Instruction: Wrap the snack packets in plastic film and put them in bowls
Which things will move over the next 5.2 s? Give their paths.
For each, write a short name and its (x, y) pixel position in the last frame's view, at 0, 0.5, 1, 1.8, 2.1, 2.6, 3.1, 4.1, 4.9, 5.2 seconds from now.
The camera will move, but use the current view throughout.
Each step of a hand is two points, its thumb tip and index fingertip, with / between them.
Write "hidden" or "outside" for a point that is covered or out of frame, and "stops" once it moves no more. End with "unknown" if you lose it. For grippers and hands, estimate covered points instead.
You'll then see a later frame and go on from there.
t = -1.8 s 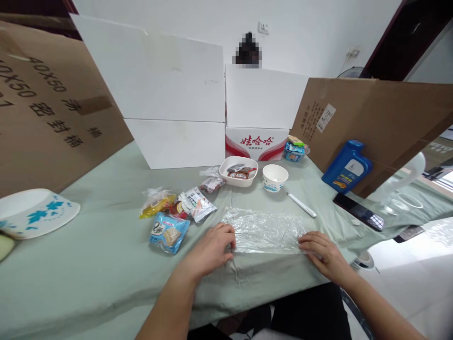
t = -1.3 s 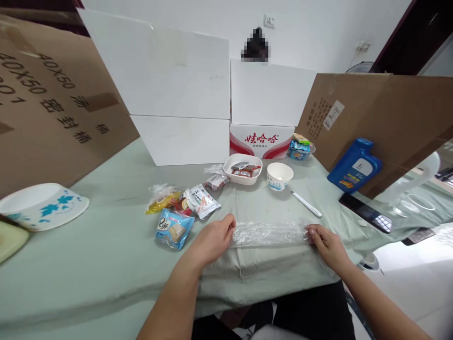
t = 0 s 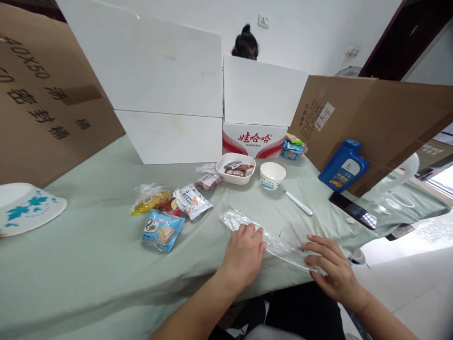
clear plastic film: (270, 243) (270, 227) (264, 226) (263, 230) (264, 228) (262, 222) (258, 217) (263, 170) hidden hidden
clear plastic film: (208, 177) (208, 177) (208, 177) (208, 177) (208, 177) (208, 177) (208, 177) (208, 177) (232, 193) (256, 211)
red-brown snack packet: (208, 181) (208, 181) (208, 181) (208, 181) (208, 181) (208, 181) (208, 181) (208, 181) (230, 195) (255, 211)
left hand: (263, 242)/(263, 231) (260, 271)/(272, 238) (263, 262)/(273, 240) (256, 252)/(260, 244) (258, 256)/(261, 242) (256, 251)/(259, 214) (257, 244)/(261, 229) (258, 244)/(259, 234) (253, 231)/(254, 231) (253, 227)/(260, 216)
right hand: (313, 265)/(306, 264) (272, 209)/(270, 210) (271, 204)/(265, 200) (267, 216)/(259, 211) (269, 260)/(259, 249) (266, 214)/(261, 214) (263, 209)/(265, 210) (260, 162)/(265, 171) (238, 197)/(231, 197) (267, 230)/(258, 229)

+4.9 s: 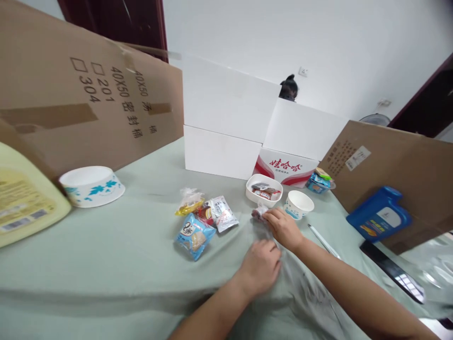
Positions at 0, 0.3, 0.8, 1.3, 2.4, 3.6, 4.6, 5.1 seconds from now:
clear plastic film: (260, 214) (283, 239) (284, 242) (281, 238) (283, 242) (281, 251) (278, 262) (279, 266)
red-brown snack packet: (258, 216) (283, 239) (285, 242) (282, 239) (285, 248) (281, 247) (274, 226) (262, 187)
white pen-shaped cutter: (324, 242) (324, 242) (312, 237) (315, 249) (338, 263) hidden hidden hidden
left hand: (279, 261)/(279, 261) (279, 256)/(287, 247) (271, 249)/(279, 227) (270, 249)/(273, 223) (280, 254)/(282, 256) (266, 263)/(276, 257) (262, 284)/(264, 248) (263, 285)/(264, 249)
right hand: (267, 220)/(260, 218) (294, 265)/(285, 261) (320, 244)/(313, 235) (323, 253)/(318, 247) (307, 266)/(299, 262) (306, 251)/(297, 241) (282, 228)/(274, 218) (268, 190)/(265, 180)

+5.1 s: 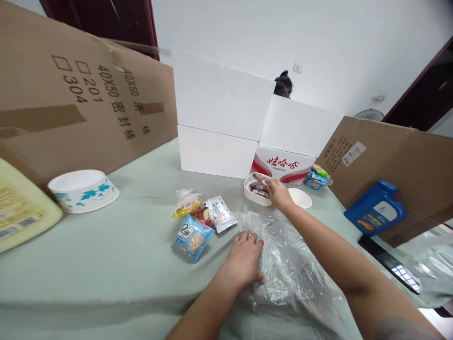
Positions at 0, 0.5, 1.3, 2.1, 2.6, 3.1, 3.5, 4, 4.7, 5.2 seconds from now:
clear plastic film: (280, 264) (283, 262) (281, 258) (277, 262) (281, 259) (270, 241) (263, 240) (275, 246) (274, 257) (286, 260)
white pen-shaped cutter: hidden (318, 245) (335, 254) stops
left hand: (264, 284)/(264, 248) (260, 273)/(264, 244) (262, 271)/(264, 242) (239, 298)/(252, 278) (243, 272)/(249, 270) (238, 238)/(241, 224) (235, 233)/(235, 221) (269, 272)/(268, 245) (253, 289)/(255, 265) (240, 256)/(243, 259)
right hand: (267, 188)/(263, 179) (314, 229)/(313, 222) (381, 263)/(382, 252) (322, 296)/(311, 293) (337, 285)/(328, 284) (306, 232)/(302, 234) (292, 230)/(293, 231) (309, 230)/(309, 228) (297, 297)/(294, 255) (334, 284)/(327, 280)

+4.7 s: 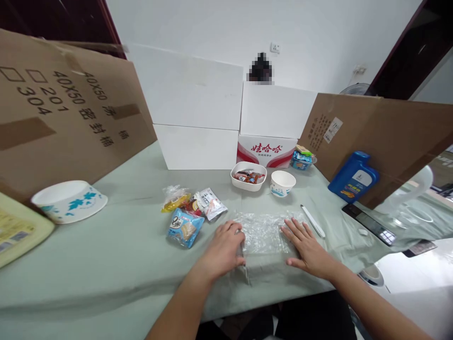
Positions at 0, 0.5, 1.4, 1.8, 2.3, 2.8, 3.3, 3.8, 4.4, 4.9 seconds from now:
clear plastic film: (262, 233) (272, 233) (269, 235) (276, 239) (284, 255) (276, 231) (273, 228) (271, 228) (263, 239) (267, 232)
left hand: (244, 261)/(245, 242) (229, 236)/(232, 239) (254, 234)/(253, 229) (249, 230)/(247, 226) (270, 260)/(277, 248) (269, 262)/(274, 254) (273, 255)/(277, 244) (261, 243)/(265, 245) (265, 226)/(256, 215) (265, 223)/(262, 219)
right hand: (285, 262)/(280, 229) (314, 246)/(309, 244) (275, 261)/(271, 231) (316, 263)/(306, 251) (318, 293)/(308, 298) (272, 216)/(269, 209) (272, 216)/(271, 210) (268, 257)/(262, 235) (271, 262)/(258, 257) (272, 227)/(275, 231)

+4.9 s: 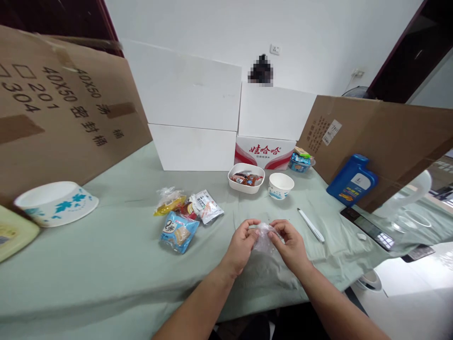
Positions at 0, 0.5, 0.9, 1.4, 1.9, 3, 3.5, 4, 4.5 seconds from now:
clear plastic film: (264, 238) (265, 238) (261, 236) (250, 223) (276, 181) (280, 183) stops
white snack packet: (207, 206) (207, 206) (207, 206) (207, 206) (207, 206) (250, 210) (258, 223) stops
clear plastic film: (205, 205) (205, 205) (205, 205) (205, 205) (205, 205) (251, 211) (259, 223) (259, 223) (251, 220)
white pen-shaped cutter: (311, 225) (311, 225) (311, 225) (311, 225) (311, 225) (311, 225) (304, 220) (272, 227) (299, 218)
left hand: (263, 228)/(260, 224) (266, 236)/(261, 222) (257, 225)/(254, 224) (245, 218)/(240, 219) (248, 215)/(246, 216) (233, 212)/(236, 207) (252, 236)/(254, 226) (248, 231)/(248, 210) (217, 215)/(220, 208)
right hand: (270, 232)/(272, 236) (271, 230)/(270, 230) (268, 236)/(263, 224) (256, 250)/(251, 233) (276, 177)/(278, 182) (264, 210)/(264, 215) (308, 225)/(305, 219) (279, 229)/(270, 226) (293, 219)/(292, 211)

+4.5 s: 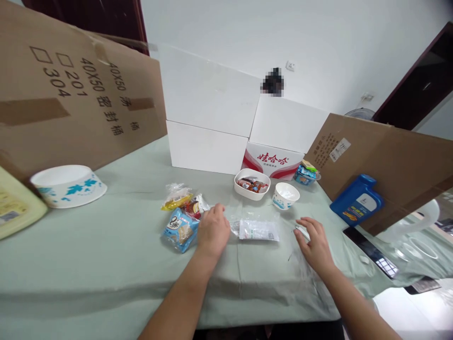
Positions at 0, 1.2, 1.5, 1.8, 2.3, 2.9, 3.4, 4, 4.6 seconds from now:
white snack packet: (258, 230) (258, 230) (258, 232) (253, 223) (259, 205) (252, 176) stops
clear plastic film: (253, 227) (262, 250) (261, 256) (263, 253) (267, 248) (266, 249) (252, 258) (265, 252) (262, 258)
white pen-shaped cutter: (303, 231) (314, 242) stops
left hand: (222, 217)/(225, 210) (246, 258)/(254, 258) (245, 270)/(249, 223) (243, 278)/(247, 223) (246, 279)/(249, 226) (246, 281)/(248, 229) (239, 241)/(238, 230) (234, 308)/(244, 275) (230, 243)/(233, 235)
right hand: (297, 231)/(296, 223) (290, 249)/(287, 241) (270, 244)/(263, 234) (260, 233)/(255, 218) (266, 207)/(260, 203) (259, 189)/(257, 187) (257, 260)/(260, 233) (307, 285)/(295, 278) (303, 254)/(298, 247)

